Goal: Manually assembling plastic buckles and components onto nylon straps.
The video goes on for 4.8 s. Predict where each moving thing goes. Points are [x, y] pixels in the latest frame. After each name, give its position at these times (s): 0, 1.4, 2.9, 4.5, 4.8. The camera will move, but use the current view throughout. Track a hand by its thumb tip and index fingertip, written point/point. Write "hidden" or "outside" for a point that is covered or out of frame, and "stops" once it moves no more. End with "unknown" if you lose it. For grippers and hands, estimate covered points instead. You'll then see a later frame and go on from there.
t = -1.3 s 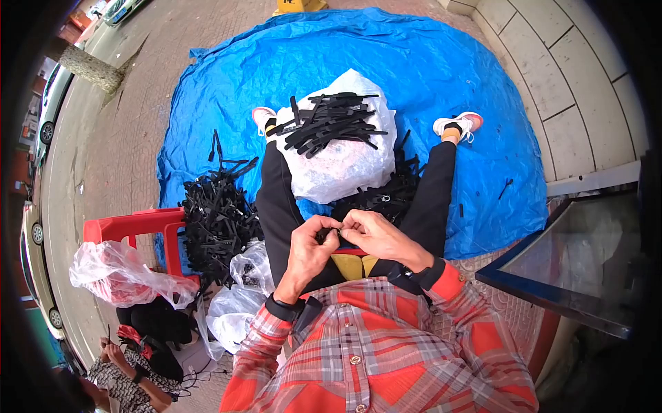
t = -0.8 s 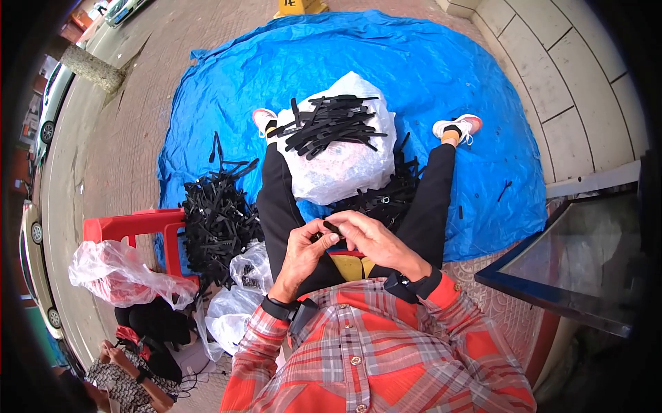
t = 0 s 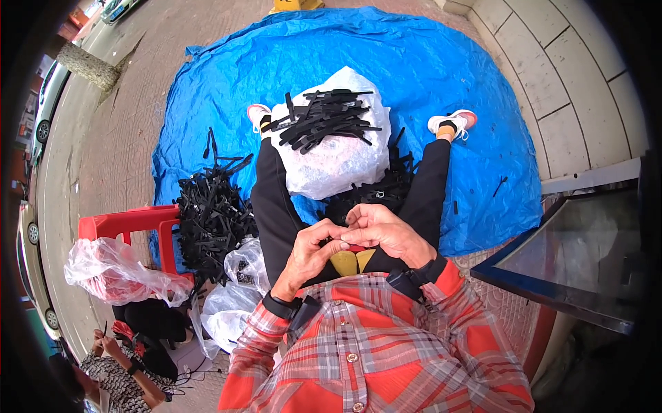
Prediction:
black nylon strap: hidden hidden [341, 221] [305, 240] [311, 244]
left hand: [347, 244]/[348, 233] [334, 225]/[337, 228] [306, 221]/[313, 215] [310, 248]/[307, 236] [319, 251]/[316, 239]
right hand: [348, 235]/[348, 224] [357, 222]/[361, 223] [349, 227]/[342, 219] [325, 242]/[326, 243] [324, 238]/[324, 245]

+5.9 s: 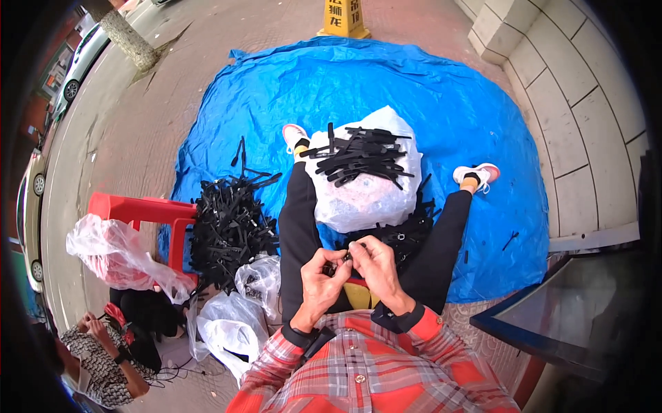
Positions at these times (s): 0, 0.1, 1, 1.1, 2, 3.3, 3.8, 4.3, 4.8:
black nylon strap: [348, 256] [348, 254] [361, 250] [361, 250] [358, 256] [353, 267] [350, 266] [344, 262] [352, 272]
left hand: [349, 261]/[345, 256] [348, 259]/[344, 254] [354, 254]/[355, 247] [354, 253]/[355, 248] [355, 258]/[353, 256] [337, 263]/[345, 258] [352, 268]/[355, 260] [348, 271]/[350, 255] [355, 276]/[351, 267]
right hand: [353, 246]/[353, 252] [357, 244]/[352, 253] [369, 240]/[366, 245] [371, 238]/[365, 244] [366, 246]/[362, 254] [351, 271]/[355, 257] [359, 272]/[363, 264] [361, 267]/[355, 265] [358, 261]/[352, 265]

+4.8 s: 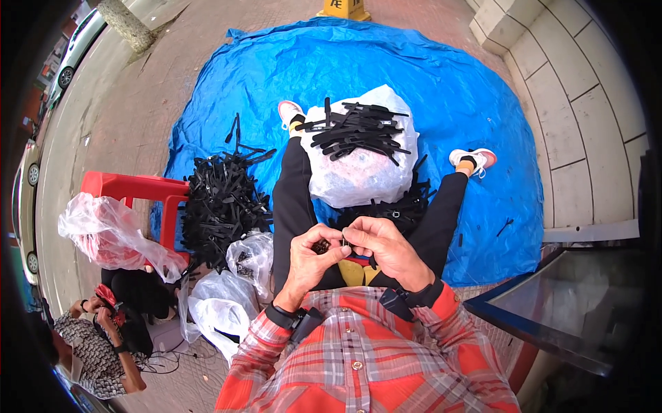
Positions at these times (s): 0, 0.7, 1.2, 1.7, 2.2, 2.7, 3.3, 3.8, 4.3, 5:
black nylon strap: [345, 243] [342, 246] [343, 240] [344, 235] [352, 245] [362, 246] hidden hidden hidden hidden
black nylon strap: hidden hidden hidden hidden hidden hidden hidden hidden [411, 177] [373, 230]
handful of small metal buckles: [321, 247] [321, 249] hidden hidden hidden hidden [335, 257] [323, 248] hidden hidden
left hand: [348, 248]/[345, 238] [349, 254]/[348, 242] [331, 232]/[340, 232] [342, 234]/[344, 239] [345, 236]/[347, 241] [362, 248]/[358, 246] [342, 238]/[350, 246] [330, 229]/[338, 232] [325, 220]/[333, 212] [327, 225]/[331, 216]
right hand: [351, 230]/[345, 235] [351, 241]/[348, 238] [359, 238]/[357, 252] [354, 234]/[358, 244] [358, 242]/[361, 249] [370, 249]/[368, 251] [408, 186]/[415, 184] [397, 149]/[394, 142] [418, 172]/[414, 170] [373, 232]/[368, 216]

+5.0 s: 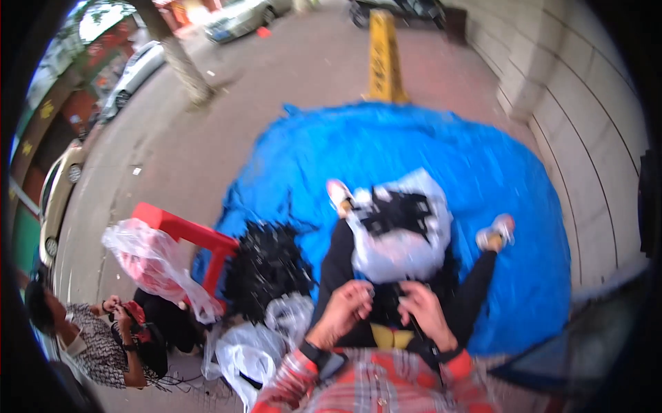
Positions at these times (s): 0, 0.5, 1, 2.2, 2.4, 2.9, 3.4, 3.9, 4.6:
black nylon strap: [403, 299] [379, 314] [371, 313] [374, 305] [380, 301] [378, 306] [378, 285] [392, 293] [389, 293]
left hand: [365, 293]/[369, 287] [367, 307]/[371, 299] [364, 309]/[369, 303] [378, 309]/[381, 302] [386, 306]/[387, 300] [385, 309]/[386, 304] [381, 294]/[378, 289] [384, 300]/[381, 293] [379, 294]/[383, 290]
right hand: [403, 301]/[401, 288] [383, 315]/[379, 315] [377, 316]/[375, 319] [384, 307]/[387, 315] [387, 306]/[389, 313] [386, 305]/[387, 311] [381, 287]/[387, 285] [385, 292]/[391, 290] [392, 287]/[389, 293]

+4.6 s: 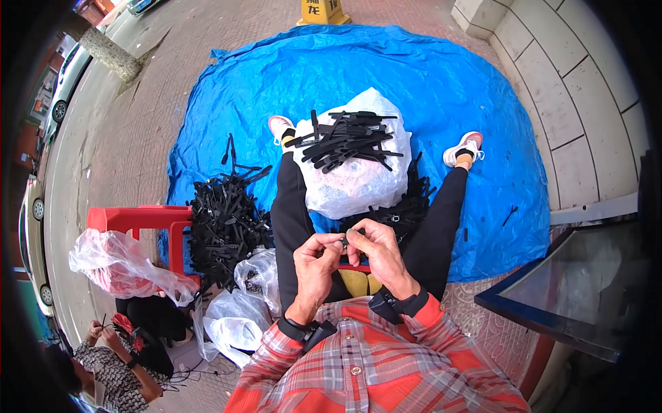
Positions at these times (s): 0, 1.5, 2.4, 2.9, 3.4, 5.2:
left hand: [337, 241]/[341, 236] [319, 248]/[326, 239] [337, 247]/[340, 238] [344, 244]/[346, 238] [345, 248]/[344, 239] [333, 240]/[344, 246]
right hand: [350, 232]/[348, 238] [344, 244]/[345, 232] [348, 250]/[347, 249] [349, 229]/[340, 237] [351, 241]/[347, 237] [363, 159]/[360, 156]

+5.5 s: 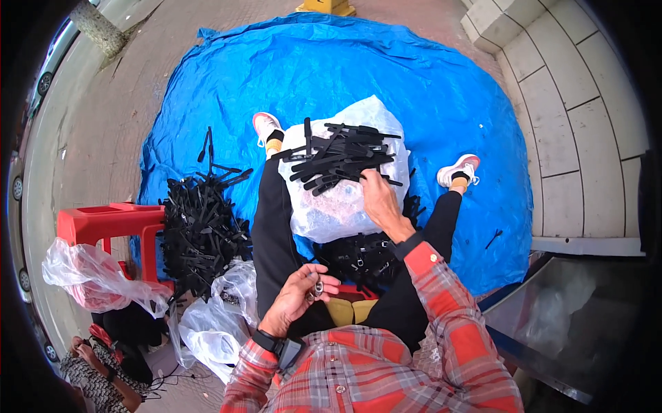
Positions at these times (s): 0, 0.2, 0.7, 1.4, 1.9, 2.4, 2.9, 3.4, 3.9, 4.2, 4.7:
black nylon strap: [356, 178] [362, 213] [349, 283] [337, 309] [324, 308] [319, 300] [330, 287] [335, 292] [337, 299] stops
handful of small metal buckles: [316, 290] [316, 290] [316, 307] hidden hidden hidden hidden hidden hidden hidden hidden
left hand: [316, 270]/[326, 271] [322, 269]/[334, 267] [320, 280]/[335, 275] [329, 311]/[336, 298] [328, 315]/[329, 302] [332, 303]/[327, 294] [332, 293]/[328, 286] [329, 296]/[330, 288] [329, 297]/[333, 292] stops
right hand: [363, 185]/[361, 179] [371, 221]/[363, 211] [359, 291]/[357, 277] [345, 311]/[342, 304] [346, 316]/[345, 313] [341, 299]/[350, 285] [337, 282]/[341, 283] [342, 286]/[339, 293] [345, 291]/[341, 296] [346, 292]/[342, 298] unknown

